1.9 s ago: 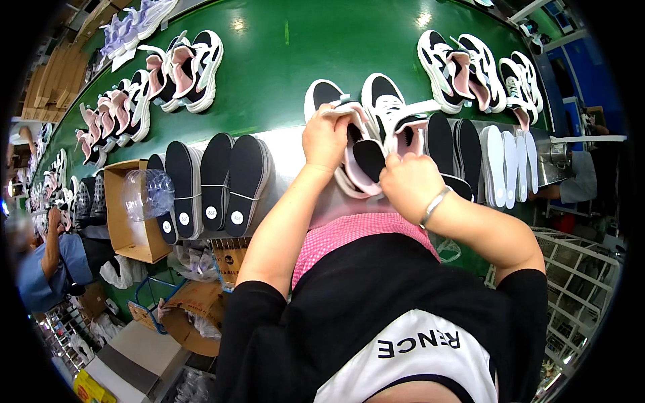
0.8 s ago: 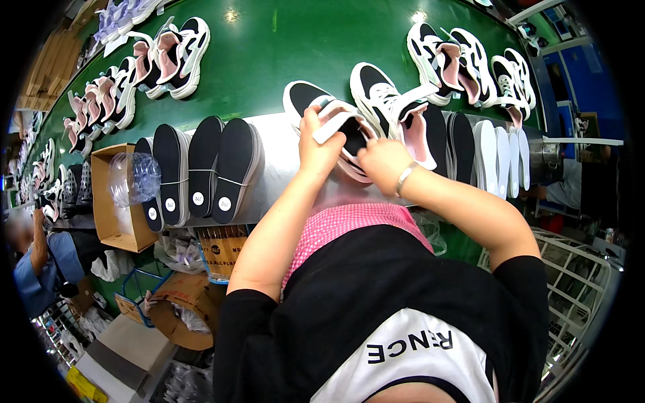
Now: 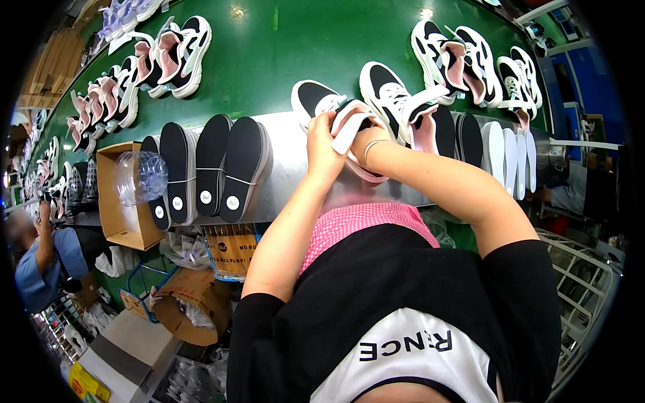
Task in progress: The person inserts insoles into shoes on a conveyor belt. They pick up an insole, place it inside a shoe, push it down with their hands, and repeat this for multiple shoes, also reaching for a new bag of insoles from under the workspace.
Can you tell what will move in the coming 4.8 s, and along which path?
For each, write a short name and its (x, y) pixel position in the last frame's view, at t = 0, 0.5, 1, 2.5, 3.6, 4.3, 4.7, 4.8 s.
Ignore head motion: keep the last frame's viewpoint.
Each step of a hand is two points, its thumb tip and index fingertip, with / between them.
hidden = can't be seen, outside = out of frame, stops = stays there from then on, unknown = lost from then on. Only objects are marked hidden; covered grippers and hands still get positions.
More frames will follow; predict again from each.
black and white sneaker: (337, 126) (342, 126) (356, 116) stops
black and white sneaker: (397, 106) (397, 106) (397, 106) (395, 137) (397, 134) (399, 136) (402, 138) (400, 145)
black and white sneaker: (477, 65) (477, 65) (493, 62) (479, 69) stops
black insole: hidden hidden (484, 150) (479, 143) (410, 143) (411, 146) (413, 155) (313, 32)
left hand: (350, 132)/(330, 111) (349, 135)/(332, 110) (320, 131)/(307, 97) (404, 109)/(397, 113) (408, 117)/(399, 116) (411, 118)/(401, 116) (408, 126)/(399, 121) (401, 133)/(392, 127)
right hand: (347, 150)/(349, 138) (379, 181)/(372, 169) (491, 103)/(493, 90) (476, 162)/(486, 164) (412, 165)/(417, 167) (422, 175)/(423, 175) (432, 180)/(425, 169) (455, 158)/(446, 143)

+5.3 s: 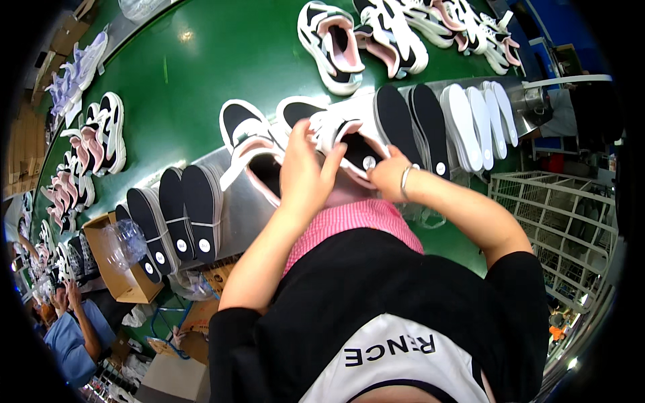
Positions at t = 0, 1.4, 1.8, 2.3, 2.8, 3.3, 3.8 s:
black and white sneaker: (335, 139) (209, 68) stops
black and white sneaker: (331, 46) (298, 96) (295, 133) (305, 140) (295, 140) (299, 143) (307, 142)
black and white sneaker: (391, 36) (349, 66) (355, 125) stops
black insole: hidden (434, 101) (437, 115) (435, 99) (314, 152) (317, 153) (322, 147)
left hand: (334, 148)/(307, 125) (329, 153)/(328, 140) (299, 163)/(275, 147) (291, 112)/(288, 117) (303, 131)/(293, 126) (306, 147)/(305, 127) (305, 148)/(293, 131)
right hand: (384, 192)/(376, 184) (380, 91)/(369, 89) (400, 132)/(411, 119) (434, 125)/(439, 119) (322, 175)/(328, 168) (329, 175)/(333, 171) (335, 179)/(333, 173)

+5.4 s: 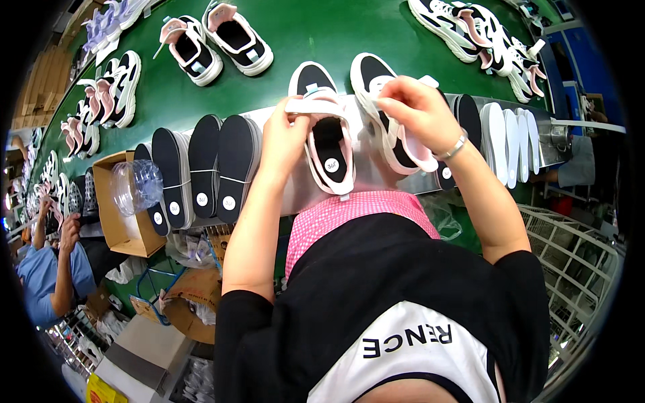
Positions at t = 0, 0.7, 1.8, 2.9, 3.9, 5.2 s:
black and white sneaker: (321, 127) (310, 134) (305, 129) (324, 114) stops
black and white sneaker: (388, 111) (388, 111) (388, 111) (406, 117) (401, 118) (398, 117)
black insole: hidden hidden (446, 132) (412, 130) stops
left hand: (311, 116)/(311, 108) (115, 213)/(101, 213) (294, 170)/(280, 146) (413, 102)/(397, 96) (408, 101)/(395, 96) (408, 103)/(394, 99)
right hand: (383, 105)/(380, 103) (351, 162)/(344, 153) (350, 173)/(347, 169) (410, 152)/(418, 147) (412, 150)/(410, 148) (412, 152)/(413, 150)

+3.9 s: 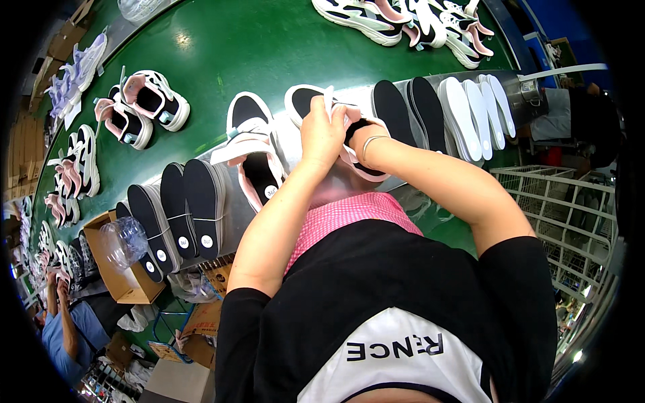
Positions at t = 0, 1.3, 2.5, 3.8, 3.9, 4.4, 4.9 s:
black and white sneaker: (254, 149) (254, 149) (254, 149) (268, 132) (269, 128) (199, 64) (199, 64)
black and white sneaker: (336, 129) (335, 130) (352, 135) (312, 132) (312, 131) (237, 35) (237, 51)
black and white sneaker: (420, 21) (420, 21) (420, 21) (420, 21) (420, 21) (412, 8) (414, 4)
black insole: (355, 131) (358, 135) (319, 150) (319, 150) (319, 150) hidden hidden
left hand: (341, 108)/(328, 106) (342, 110)/(328, 109) (352, 98)/(359, 114) (303, 162)/(274, 130) (313, 155)/(285, 120) (272, 28)/(268, 13) (353, 58)/(349, 46)
right hand: (363, 155)/(363, 152) (366, 156)/(368, 154) (364, 123)/(358, 109) (340, 159)/(340, 136) (342, 155)/(340, 138) (409, 50)/(423, 33) (401, 30)/(393, 33)

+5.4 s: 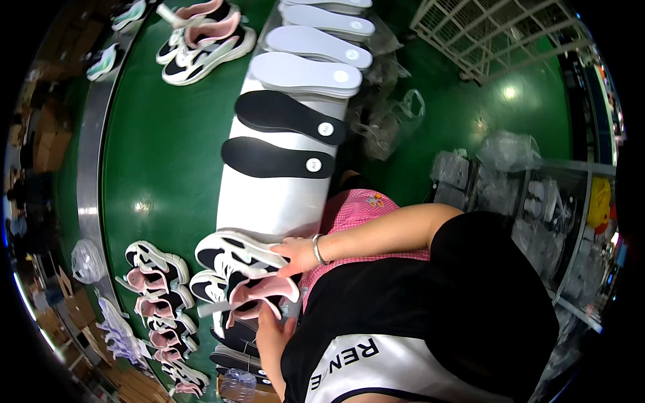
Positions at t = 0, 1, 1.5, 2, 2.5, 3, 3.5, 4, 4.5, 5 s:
black and white sneaker: (224, 293) hidden hidden hidden hidden hidden (241, 364) stops
black and white sneaker: (247, 264) hidden hidden hidden hidden hidden (250, 352) stops
clear plastic bag: (389, 123) (388, 133) (364, 166) (356, 170) (363, 168) (373, 146) stops
stack of black insoles: hidden hidden hidden (366, 156) (385, 144) (413, 156) (301, 322) (247, 317) stops
stack of black insoles: hidden hidden hidden (386, 149) (409, 126) (432, 169) (463, 279) outside outside outside
left hand: (290, 320)/(267, 305) (391, 126)/(390, 127) (369, 139)/(361, 139) (372, 140)/(363, 142) (383, 121)/(382, 129) (430, 184)/(410, 166) (310, 331)/(309, 344) (310, 375)/(275, 344) (271, 370)/(235, 340) (244, 346)/(227, 325)
right hand: (282, 280)/(274, 251) (397, 134)/(394, 130) (385, 156)/(386, 152) (378, 152)/(375, 152) (405, 138)/(397, 140) (436, 176)/(427, 180) (481, 243)/(455, 234) (375, 325)/(339, 306) (291, 376)/(269, 334) (276, 354)/(257, 280)

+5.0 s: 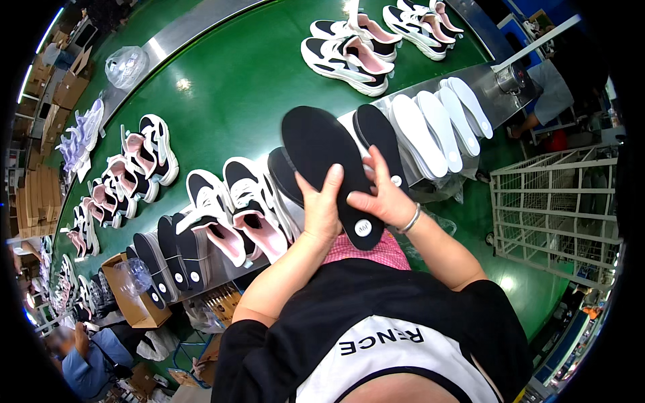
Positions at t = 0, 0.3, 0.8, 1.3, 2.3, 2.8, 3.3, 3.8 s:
black and white sneaker: (216, 217) (216, 217) (216, 217) (216, 217) (230, 209) (237, 190) (237, 189) (246, 189)
black insole: hidden hidden hidden hidden (364, 135) (266, 211) (258, 186) (262, 185)
stack of black insoles: (287, 177) (287, 177) (314, 178) (351, 156) (345, 158) stops
stack of black insoles: (329, 171) (352, 152) (385, 139) (390, 131) stops
left hand: (337, 167)/(315, 154) (356, 172)/(304, 155) (321, 180)/(291, 191) (362, 158)/(345, 153) (246, 233)/(226, 229) (241, 176)/(240, 172) (243, 169)/(239, 172) (259, 190)/(242, 167)
right hand: (348, 198)/(373, 151) (380, 195)/(373, 161) (395, 159)/(395, 142) (398, 178)/(416, 141) (365, 154)/(378, 136) (297, 227)/(301, 223) (273, 205)/(273, 197) (265, 205)/(279, 203)

